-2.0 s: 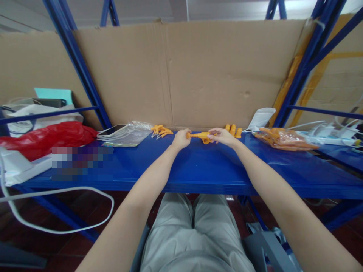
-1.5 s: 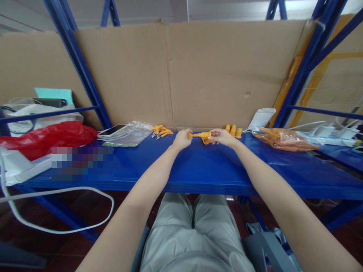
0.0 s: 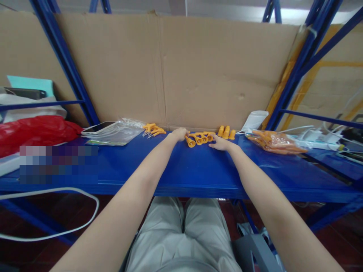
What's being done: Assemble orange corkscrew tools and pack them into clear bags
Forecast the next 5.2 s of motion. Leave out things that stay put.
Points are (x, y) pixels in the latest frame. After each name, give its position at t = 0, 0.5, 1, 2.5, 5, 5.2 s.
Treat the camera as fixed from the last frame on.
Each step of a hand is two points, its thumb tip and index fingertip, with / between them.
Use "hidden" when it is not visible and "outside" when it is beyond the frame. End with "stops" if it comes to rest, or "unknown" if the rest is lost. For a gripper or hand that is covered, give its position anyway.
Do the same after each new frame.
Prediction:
left hand: (182, 138)/(188, 138) (186, 137)/(191, 137) (198, 136)/(193, 139) unknown
right hand: (207, 145)/(207, 134) (209, 144)/(207, 135) (209, 143)/(206, 134) (224, 138)/(225, 132) (222, 138)/(221, 137) (222, 138)/(222, 136)

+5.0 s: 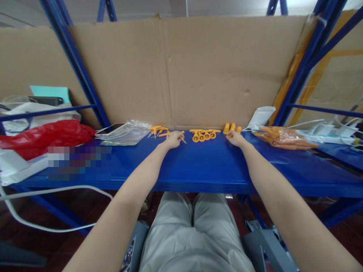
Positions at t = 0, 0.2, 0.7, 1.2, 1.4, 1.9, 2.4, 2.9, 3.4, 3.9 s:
orange plastic corkscrew sheath: (230, 136) (229, 134) (226, 136) (226, 134) (221, 130) (206, 135) (207, 133) (202, 133) stops
left hand: (180, 140)/(183, 139) (184, 138)/(186, 138) (183, 142)/(181, 136) (178, 143)/(180, 141) (177, 143)/(179, 138) (179, 141)/(181, 136) (181, 141)/(183, 135) (185, 140)/(188, 134) stops
right hand: (227, 136)/(226, 134) (227, 136)/(227, 134) (224, 139)/(227, 132) (226, 137)/(227, 131) (223, 134)/(220, 128) (210, 137)/(205, 131) (212, 136)/(206, 130) (205, 136)/(202, 128) (205, 134)/(202, 127) (203, 133)/(202, 125)

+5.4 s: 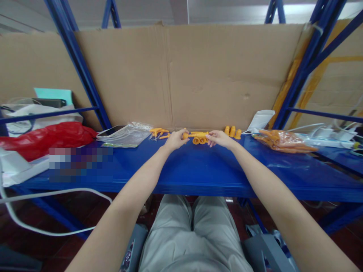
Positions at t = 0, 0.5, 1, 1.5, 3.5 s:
orange corkscrew handle with metal spiral: (186, 136) (186, 136) (185, 136) (188, 125) (187, 134)
orange plastic corkscrew sheath: (201, 135) (201, 135) (201, 136) (194, 135) (188, 140)
left hand: (187, 139)/(188, 134) (188, 139)/(189, 134) (186, 139)/(187, 134) (183, 130)/(189, 126) (147, 137)/(148, 139)
right hand: (202, 135)/(204, 137) (205, 129)/(205, 141) (209, 139)/(213, 146) (211, 144)/(213, 148) (212, 144)/(211, 147)

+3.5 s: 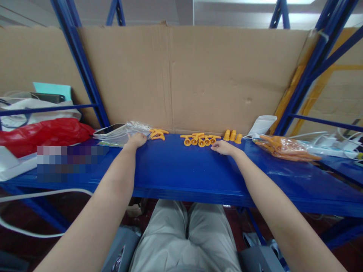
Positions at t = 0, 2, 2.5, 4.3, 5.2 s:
clear bag with printed header: (132, 134) (143, 112) (171, 124) (161, 142) (158, 142)
orange T-handle corkscrew with sheath: (213, 140) (213, 140) (213, 140) (213, 141) (206, 135)
left hand: (146, 137)/(147, 140) (141, 118)/(140, 117) (157, 123)/(160, 123) (179, 144)/(176, 145) (174, 146)/(173, 142)
right hand: (211, 148)/(211, 150) (212, 148)/(211, 150) (218, 142)/(215, 137) (210, 146)/(207, 139) unknown

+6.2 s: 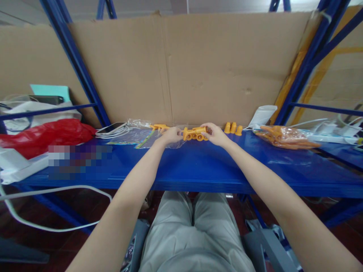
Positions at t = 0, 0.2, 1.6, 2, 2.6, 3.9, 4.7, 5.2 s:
clear bag with printed header: (161, 138) (162, 139) (164, 142) (163, 141) (164, 139) (167, 142) stops
orange T-handle corkscrew with sheath: (195, 132) (193, 135) (169, 143) (162, 144) (166, 142) (161, 145) (164, 149) (166, 149)
right hand: (201, 133)/(198, 128) (198, 136)/(195, 131) (178, 148)/(172, 144) (167, 149)/(163, 142) (176, 146)/(171, 140) (170, 146)/(167, 146) (167, 148)/(164, 148) (168, 150)/(163, 149)

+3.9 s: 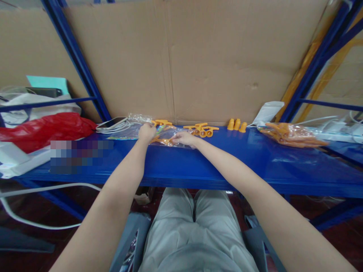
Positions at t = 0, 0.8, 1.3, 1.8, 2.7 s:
orange T-handle corkscrew with sheath: (209, 132) (209, 132) (209, 132) (209, 132) (216, 129)
left hand: (152, 127)/(153, 129) (170, 126)/(172, 124) (172, 126)/(174, 123) (177, 127)/(176, 127) (179, 128)/(176, 125)
right hand: (172, 142)/(169, 142) (169, 144)/(166, 144) (170, 146)/(165, 145) (199, 126)/(193, 128) (218, 132)/(220, 129)

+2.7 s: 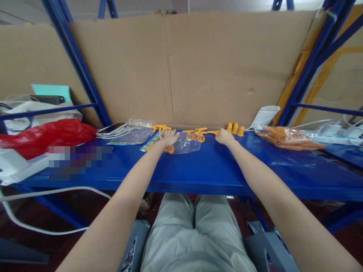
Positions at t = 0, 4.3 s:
right hand: (217, 136)/(218, 133) (203, 130)/(199, 129)

